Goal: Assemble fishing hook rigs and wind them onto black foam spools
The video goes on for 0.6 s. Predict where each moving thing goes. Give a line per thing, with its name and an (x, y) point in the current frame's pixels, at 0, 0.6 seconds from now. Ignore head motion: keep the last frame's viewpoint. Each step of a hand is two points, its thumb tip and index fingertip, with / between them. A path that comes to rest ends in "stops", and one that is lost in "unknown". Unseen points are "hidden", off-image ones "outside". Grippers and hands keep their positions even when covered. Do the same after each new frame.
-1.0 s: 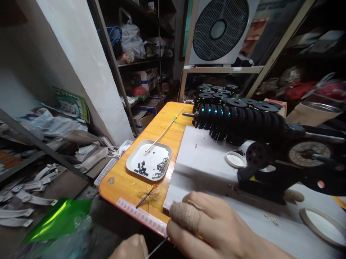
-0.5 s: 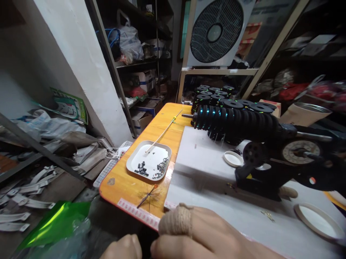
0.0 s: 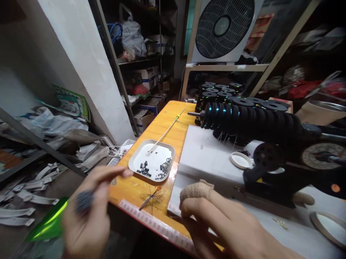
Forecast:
right hand: (196, 215)/(185, 226) (195, 206)/(188, 217)

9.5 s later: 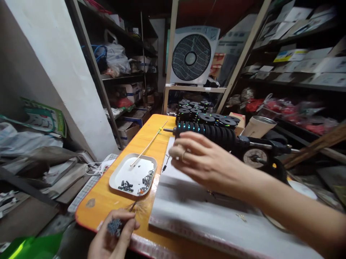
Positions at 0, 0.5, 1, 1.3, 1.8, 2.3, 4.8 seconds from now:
bundle of grey rubber line stoppers: hidden (125, 224) (118, 249) outside (134, 194) (122, 240) hidden
wire bundle with orange beads: (137, 201) (137, 201) (137, 201) (137, 201) (138, 208) (139, 217) hidden
fishing line rig with black fittings: (165, 165) (180, 148) (180, 151) (163, 163) (167, 160) (173, 153) (171, 164)
right hand: (178, 164)/(173, 163) (146, 255)/(148, 255) outside/(138, 245) outside (166, 214)/(165, 225) (162, 213)/(158, 221) (168, 235)/(161, 248)

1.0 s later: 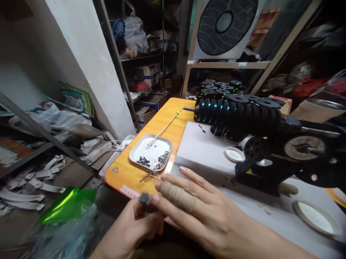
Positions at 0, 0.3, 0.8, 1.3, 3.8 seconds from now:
bundle of grey rubber line stoppers: (138, 206) (135, 217) (151, 169) (141, 201) hidden
wire bundle with orange beads: (152, 173) (152, 173) (154, 180) (156, 186) hidden
fishing line rig with black fittings: (202, 129) (182, 141) (186, 139) (193, 132) (190, 143)
right hand: (177, 223)/(156, 207) (177, 225)/(169, 226) (182, 188)/(181, 197) (178, 186)/(174, 193) (184, 205)/(176, 213)

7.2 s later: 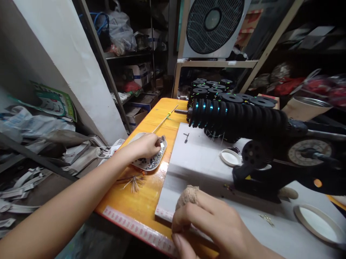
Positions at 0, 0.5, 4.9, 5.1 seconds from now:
bundle of grey rubber line stoppers: (160, 141) (131, 193) hidden (75, 200)
fishing line rig with black fittings: (187, 137) (188, 135) (184, 151) (186, 141)
left hand: (166, 146)/(160, 148) (165, 206)/(153, 210) unknown
right hand: (181, 226)/(177, 238) (183, 220)/(186, 238) (169, 233)/(162, 243) (175, 225)/(168, 237)

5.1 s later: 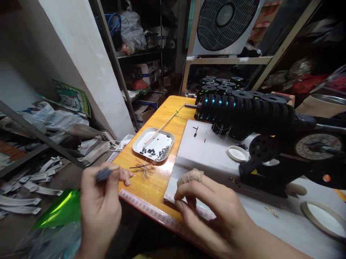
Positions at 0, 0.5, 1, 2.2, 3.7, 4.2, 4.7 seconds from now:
bundle of grey rubber line stoppers: (103, 175) (141, 166) (145, 207) (142, 212) (157, 197) (145, 204) (144, 204)
wire bundle with orange beads: (143, 168) (146, 174) (168, 199) (166, 203) (140, 175) stops
fishing line rig with black fittings: (195, 132) (195, 136) (194, 141) (192, 140) (195, 137) (196, 134) (197, 132)
left hand: (123, 168)/(118, 174) (149, 168)/(146, 174) (173, 197)/(165, 201) (174, 202)/(167, 204) (171, 199)/(169, 201) (160, 199)/(156, 213) (162, 200)/(162, 216)
right hand: (184, 201)/(178, 208) (177, 201)/(173, 209) (175, 200)/(171, 203) (176, 207)/(171, 210) (179, 202)/(174, 207) (176, 210)/(170, 214) (178, 210)/(174, 217)

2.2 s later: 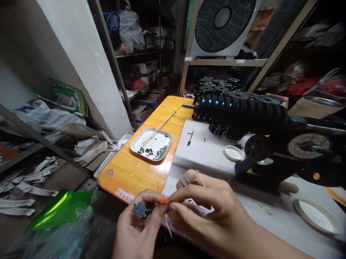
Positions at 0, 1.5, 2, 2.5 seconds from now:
bundle of grey rubber line stoppers: (139, 210) (154, 196) (142, 202) (141, 202)
wire bundle with orange beads: (163, 201) (138, 173) stops
fishing line rig with black fittings: (190, 139) (192, 136) (194, 133) (194, 132)
left hand: (171, 200)/(164, 203) (168, 198)/(166, 199) (157, 197)/(153, 212) (159, 198)/(159, 214)
right hand: (173, 205)/(168, 208) (176, 200)/(171, 205) (173, 208)/(167, 212) (175, 208)/(171, 214)

